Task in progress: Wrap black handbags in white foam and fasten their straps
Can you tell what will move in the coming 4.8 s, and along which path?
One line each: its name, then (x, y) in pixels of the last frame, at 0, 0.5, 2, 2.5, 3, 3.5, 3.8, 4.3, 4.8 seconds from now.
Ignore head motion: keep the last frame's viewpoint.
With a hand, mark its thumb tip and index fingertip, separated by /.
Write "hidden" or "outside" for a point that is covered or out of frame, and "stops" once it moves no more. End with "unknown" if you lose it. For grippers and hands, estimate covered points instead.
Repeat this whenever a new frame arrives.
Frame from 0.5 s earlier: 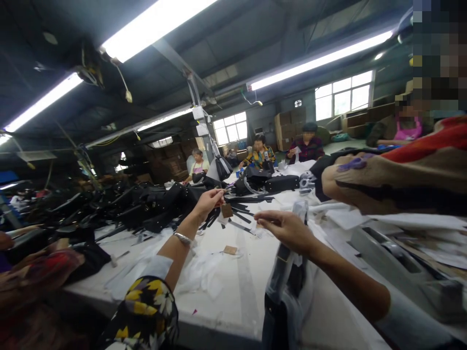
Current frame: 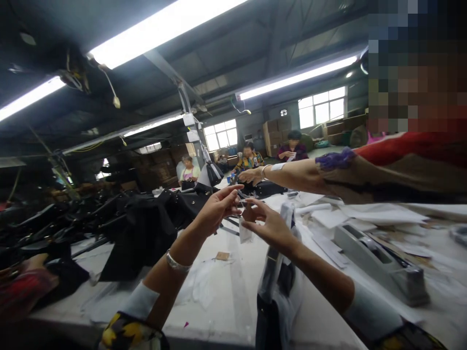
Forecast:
black handbag with wrapped buckle strap: (278, 277) (278, 277) (278, 277) (271, 274) (272, 266) stops
brown hang tag with string: (247, 218) (266, 224) hidden hidden (281, 304) (271, 293) (255, 270) (259, 279) (243, 312)
left hand: (240, 192)/(244, 186) (255, 195)/(258, 188) (259, 258)/(262, 255) (280, 277)/(279, 280) (238, 276)/(238, 284) (259, 281)/(264, 274) (255, 283)/(259, 273) (258, 285)/(257, 278) (241, 317)/(232, 293)
right hand: (242, 223)/(244, 199) (268, 229)/(265, 210) (298, 279)/(293, 287) (276, 266)/(274, 278) (291, 311)/(288, 305) (284, 304)/(274, 296) (267, 282)/(260, 275) (258, 287)/(248, 282) (276, 290)/(269, 281)

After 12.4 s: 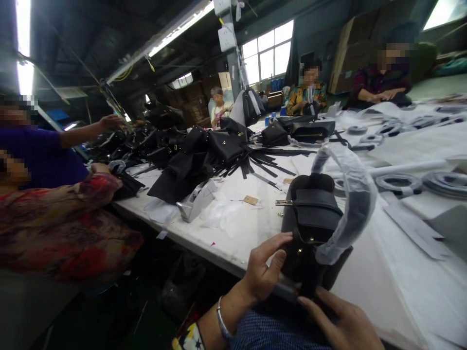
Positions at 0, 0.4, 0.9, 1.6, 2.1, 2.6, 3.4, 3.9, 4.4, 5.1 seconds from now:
black handbag with wrapped handle: (314, 228) (315, 234) (317, 238) (315, 235) (315, 235) (314, 235) (314, 236) (312, 235) (311, 229) (307, 227)
translucent protective strap sleeve: hidden hidden (223, 188) (279, 303) (277, 309) (276, 314) (289, 326) (289, 335) (296, 292) (294, 289)
left hand: (285, 254)/(291, 239) (233, 200)/(230, 197) (228, 188)/(226, 187) (289, 286)/(281, 276) (288, 316)/(287, 290) (284, 323)/(275, 306) (293, 332)/(286, 317) (294, 314)/(291, 305) (298, 260)/(296, 257) (288, 249)/(292, 247)
right hand: (301, 299)/(298, 291) (308, 295)/(306, 304) (317, 294)/(304, 290) (309, 304)/(300, 284) unknown

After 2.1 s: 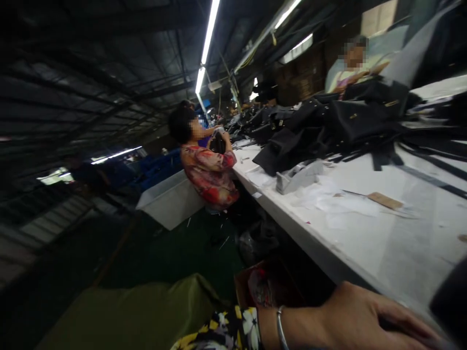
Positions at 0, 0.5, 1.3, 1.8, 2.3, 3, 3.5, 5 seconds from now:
black handbag with wrapped handle: (452, 306) outside outside outside outside outside outside outside
translucent protective strap sleeve: (422, 343) (412, 347) outside outside outside outside outside (438, 330)
left hand: outside/(461, 344) outside/(412, 338) outside outside outside outside outside (427, 308)/(440, 309)

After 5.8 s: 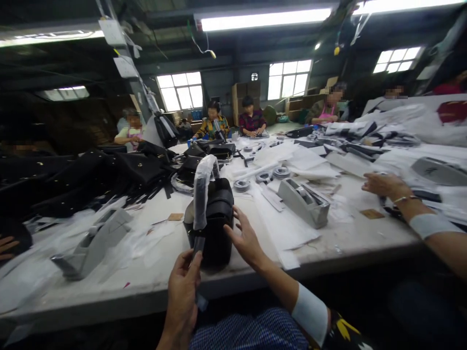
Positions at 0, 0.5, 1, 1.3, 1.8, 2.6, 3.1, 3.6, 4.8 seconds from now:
black handbag with wrapped handle: (210, 222) (205, 222) (205, 224) (205, 223) (204, 221) (201, 216) (202, 216) (203, 219) (200, 224)
translucent protective strap sleeve: (198, 267) (187, 262) (186, 262) (186, 257) (185, 268) (179, 271) (182, 280) (186, 289) (185, 281)
piece of clear tape: hidden hidden (317, 199) (324, 198) (306, 237) (184, 252) hidden hidden hidden
left hand: (203, 252)/(198, 251) (191, 256)/(185, 254) (190, 255)/(186, 254) (190, 255)/(186, 253) (190, 255)/(186, 254) (187, 258)/(188, 254) (183, 261)/(189, 269) (189, 260)/(196, 272) (185, 263)/(196, 278)
right hand: (226, 227)/(231, 209) (299, 197)/(298, 192) (313, 195)/(314, 202) (322, 189)/(320, 195) (310, 230)/(309, 229) (182, 249)/(192, 261) (187, 257)/(185, 261) (184, 258)/(185, 263) (189, 247)/(197, 257)

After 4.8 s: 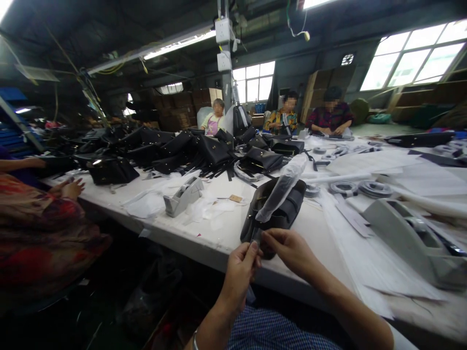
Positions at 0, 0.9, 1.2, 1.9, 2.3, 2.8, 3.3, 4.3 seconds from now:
black handbag with wrapped handle: (274, 212) (298, 217) (282, 222) (288, 217) stops
translucent protective strap sleeve: hidden hidden hidden hidden hidden (200, 199) (254, 254) (255, 303)
left hand: (257, 240)/(260, 257) (248, 235)/(238, 217) (267, 248)/(264, 238) (219, 224)/(221, 217) (194, 217)/(197, 217) (204, 197)/(202, 196) (260, 253)/(253, 252) (258, 279)/(254, 279)
right hand: (264, 228)/(264, 240) (296, 112)/(291, 126) (290, 150)/(295, 145) (273, 256)/(276, 271) (275, 258)/(272, 266) (273, 258)/(270, 269) (269, 262)/(260, 263) (272, 256)/(266, 249)

